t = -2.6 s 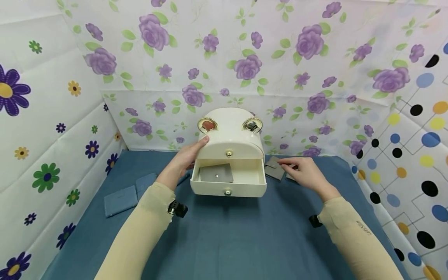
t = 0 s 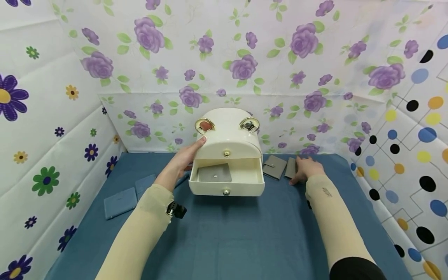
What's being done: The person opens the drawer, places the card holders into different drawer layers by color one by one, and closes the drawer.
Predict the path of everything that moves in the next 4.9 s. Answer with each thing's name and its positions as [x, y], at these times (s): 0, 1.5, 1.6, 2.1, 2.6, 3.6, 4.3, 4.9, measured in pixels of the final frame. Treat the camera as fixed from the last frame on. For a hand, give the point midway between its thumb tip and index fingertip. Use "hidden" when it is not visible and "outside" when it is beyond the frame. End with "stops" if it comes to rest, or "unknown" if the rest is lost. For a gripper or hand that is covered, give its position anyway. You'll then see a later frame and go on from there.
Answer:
gray card holder: [293, 168] [293, 171] [293, 171] [292, 172] [293, 170] [283, 164] [267, 164] [250, 168]
right hand: [289, 168] [289, 176] [289, 176] [288, 173] [288, 164] [276, 159] [260, 160] [244, 162]

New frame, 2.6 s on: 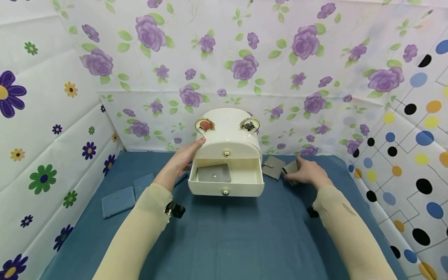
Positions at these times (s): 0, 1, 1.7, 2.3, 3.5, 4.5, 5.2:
gray card holder: [292, 171] [283, 165] [267, 164] [250, 168] [235, 172] [235, 174] [237, 175]
right hand: [287, 165] [275, 160] [260, 160] [244, 163] [235, 167] [236, 165] [243, 164]

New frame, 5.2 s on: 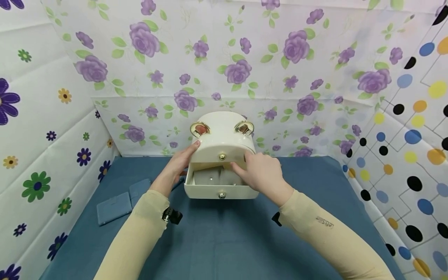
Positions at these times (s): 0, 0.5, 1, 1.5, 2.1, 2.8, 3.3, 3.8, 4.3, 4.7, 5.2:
right hand: [238, 166] [243, 161] [252, 159] [265, 161] [271, 167] [263, 168] stops

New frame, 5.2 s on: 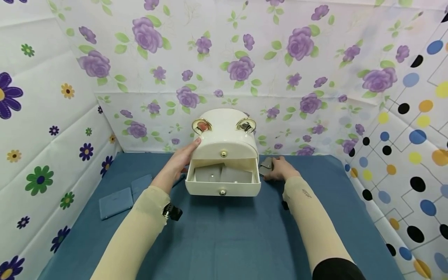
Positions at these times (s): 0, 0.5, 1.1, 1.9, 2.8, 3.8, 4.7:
gray card holder: [267, 166] [267, 166] [268, 168] [271, 171] [278, 172] [279, 164] [275, 167]
right hand: [264, 167] [263, 166] [264, 167] [270, 169] [275, 169] [273, 162] [266, 169]

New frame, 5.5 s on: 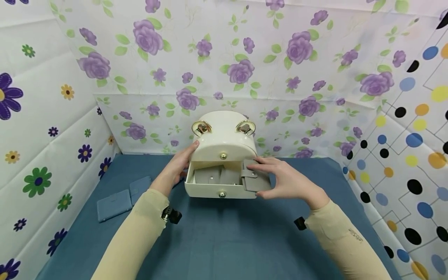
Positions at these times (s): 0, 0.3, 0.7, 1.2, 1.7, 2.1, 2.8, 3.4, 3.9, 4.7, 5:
gray card holder: [256, 176] [247, 178] [245, 178] [242, 174] stops
right hand: [249, 179] [240, 181] [238, 181] [240, 178] [240, 176] [245, 167] [249, 163] [242, 182] [223, 199] [216, 195] [216, 194]

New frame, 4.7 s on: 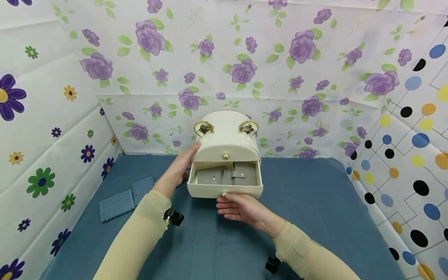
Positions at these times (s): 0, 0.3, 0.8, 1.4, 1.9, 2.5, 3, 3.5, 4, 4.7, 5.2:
cream drawer with gold knob: [225, 185] [225, 185] [225, 182] [225, 179] [226, 174] [226, 170] stops
right hand: [219, 196] [218, 195] [220, 193] [220, 188] [221, 181] [221, 175] [221, 172] [221, 170] [221, 171] [226, 172] [259, 139]

